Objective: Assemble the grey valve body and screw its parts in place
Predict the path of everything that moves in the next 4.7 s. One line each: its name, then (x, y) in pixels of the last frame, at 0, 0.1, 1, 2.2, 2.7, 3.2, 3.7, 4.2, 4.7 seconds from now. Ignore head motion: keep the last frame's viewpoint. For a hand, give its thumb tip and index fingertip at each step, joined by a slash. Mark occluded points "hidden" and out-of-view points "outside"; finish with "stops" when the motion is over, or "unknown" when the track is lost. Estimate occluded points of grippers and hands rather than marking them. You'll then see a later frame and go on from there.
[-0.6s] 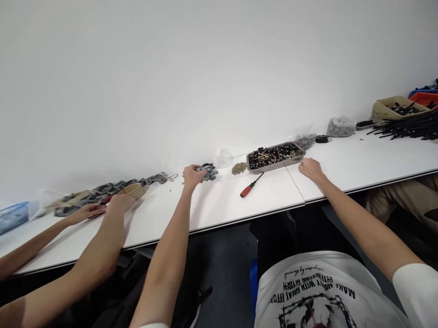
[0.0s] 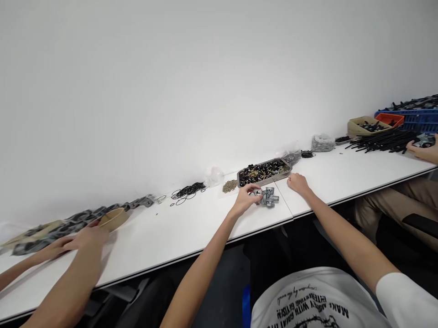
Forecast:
small black plastic cap: hidden hidden hidden (250, 172) (228, 191) stops
brass valve stem: hidden hidden hidden hidden hidden hidden hidden (258, 172) (234, 186)
left hand: (262, 196)/(260, 189) (260, 199)/(259, 191) (241, 200)/(237, 203) (237, 190)/(237, 191) (232, 189)/(233, 187) (236, 193)/(234, 191) (235, 193)/(235, 192) (235, 193)/(234, 192) (236, 193)/(232, 189)
right hand: (290, 179)/(290, 183) (290, 179)/(290, 183) (291, 179)/(291, 183) (251, 175)/(249, 174) (240, 180)/(237, 180) (264, 177)/(265, 175) (267, 177)/(264, 177) (261, 170)/(259, 172) (238, 182)/(236, 185)

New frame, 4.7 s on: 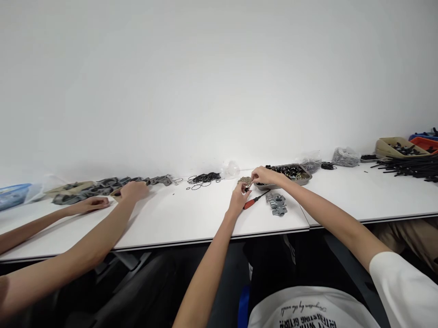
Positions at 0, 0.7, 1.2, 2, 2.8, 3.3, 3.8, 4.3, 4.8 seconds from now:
small black plastic cap: (244, 188) (246, 189) (246, 190) hidden hidden (255, 209) (266, 214) stops
brass valve stem: (250, 183) (249, 185) (250, 185) (259, 205) (265, 204) (262, 208) hidden hidden hidden
left hand: (250, 190)/(248, 186) (252, 191)/(249, 187) (252, 191)/(249, 184) (255, 191)/(253, 199) (258, 189)/(257, 197) (256, 197)/(255, 206) (267, 210)/(266, 211) (267, 214)/(265, 214) (269, 214)/(265, 213)
right hand: (255, 180)/(252, 183) (254, 182)/(251, 186) (253, 184)/(251, 187) (267, 186)/(267, 193) (272, 183)/(270, 193) (274, 187)/(269, 195) (276, 190)/(270, 196) stops

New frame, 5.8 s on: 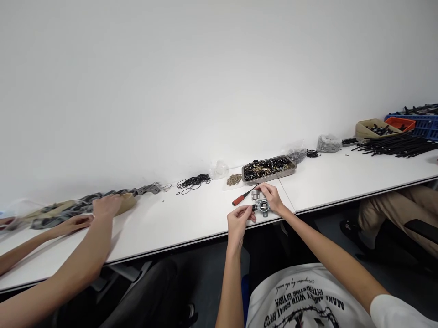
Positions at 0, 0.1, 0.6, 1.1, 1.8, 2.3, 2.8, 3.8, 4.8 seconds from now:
red-handled screwdriver: (244, 195) (244, 195) (244, 195) (244, 195) (244, 195) (244, 195) (243, 196) (214, 189) (215, 187)
left hand: (254, 205)/(253, 208) (254, 205)/(253, 208) (256, 206)/(253, 209) (254, 209)/(252, 208) (253, 206)/(251, 205) (257, 206)/(256, 203) (246, 196)/(244, 190) (210, 185)/(208, 187) (214, 184)/(212, 185)
right hand: (259, 185)/(254, 192) (259, 185)/(254, 192) (259, 185)/(254, 192) (258, 185)/(254, 192) (259, 185)/(255, 192) (261, 184)/(257, 191) (262, 185)/(260, 192) (262, 183)/(262, 191) (286, 161)/(282, 161)

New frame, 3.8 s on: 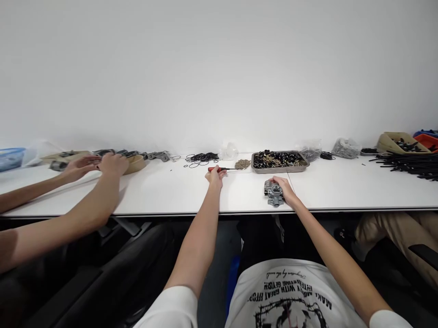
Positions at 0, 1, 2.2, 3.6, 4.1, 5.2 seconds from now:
red-handled screwdriver: (222, 169) (224, 168) (223, 167) (230, 165) (220, 166) (229, 166)
tiny metal screw: hidden hidden hidden (267, 165) (268, 173) (266, 174)
left hand: (218, 165)/(216, 166) (222, 165)/(220, 165) (222, 164)/(219, 166) (227, 162)/(224, 163) (219, 163)/(215, 164) (228, 162)/(224, 164)
right hand: (272, 174)/(269, 182) (298, 157)/(293, 157) (299, 153)/(296, 154) (269, 165)/(267, 165) (267, 172)/(267, 177) (266, 176)/(266, 177)

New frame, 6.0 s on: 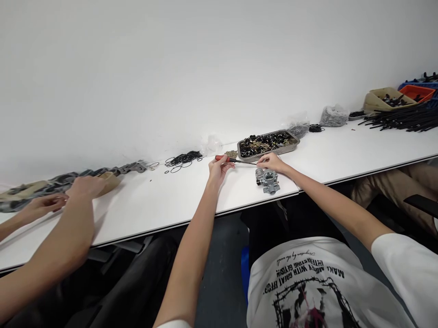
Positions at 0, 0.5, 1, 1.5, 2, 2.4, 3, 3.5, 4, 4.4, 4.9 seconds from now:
grey metal valve body: (268, 180) (268, 180) (267, 177) (285, 170) (287, 168) (279, 171) (271, 174) stops
red-handled screwdriver: (231, 160) (228, 159) (223, 158) (236, 163) (238, 166) (229, 162) (228, 165) (228, 161) (231, 158) stops
tiny metal screw: (257, 164) (257, 164) (259, 171) (261, 180) (260, 183) (254, 173) (250, 179) (254, 167) (258, 160) (260, 159) (261, 156)
right hand: (256, 166)/(256, 165) (258, 170)/(258, 167) (264, 184)/(252, 167) (281, 178)/(273, 163) (282, 176)/(275, 162) (275, 179)/(268, 165) (260, 159)/(255, 155) (259, 164)/(259, 161) (258, 165)/(257, 160) (259, 162)/(260, 159) (262, 156)/(262, 153)

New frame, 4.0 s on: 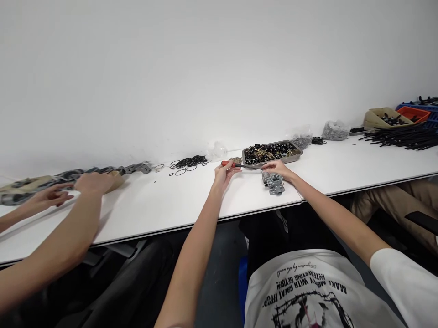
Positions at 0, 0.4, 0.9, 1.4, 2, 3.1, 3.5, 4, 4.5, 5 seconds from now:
red-handled screwdriver: (236, 165) (236, 164) (239, 163) (239, 162) (239, 163) (229, 156) (244, 161) (251, 165) (252, 166) (256, 165)
left hand: (233, 160)/(231, 163) (234, 159)/(232, 162) (236, 157)/(234, 161) (236, 157)/(234, 160) (236, 157)/(234, 161) (222, 147)/(224, 150) (243, 155)/(239, 155) (252, 161)/(246, 160) (253, 163)/(248, 162) (260, 162)/(254, 160)
right hand: (261, 173)/(261, 169) (262, 170)/(263, 167) (265, 165)/(266, 162) (265, 165)/(266, 162) (266, 160)/(266, 160) (269, 189)/(262, 182) stops

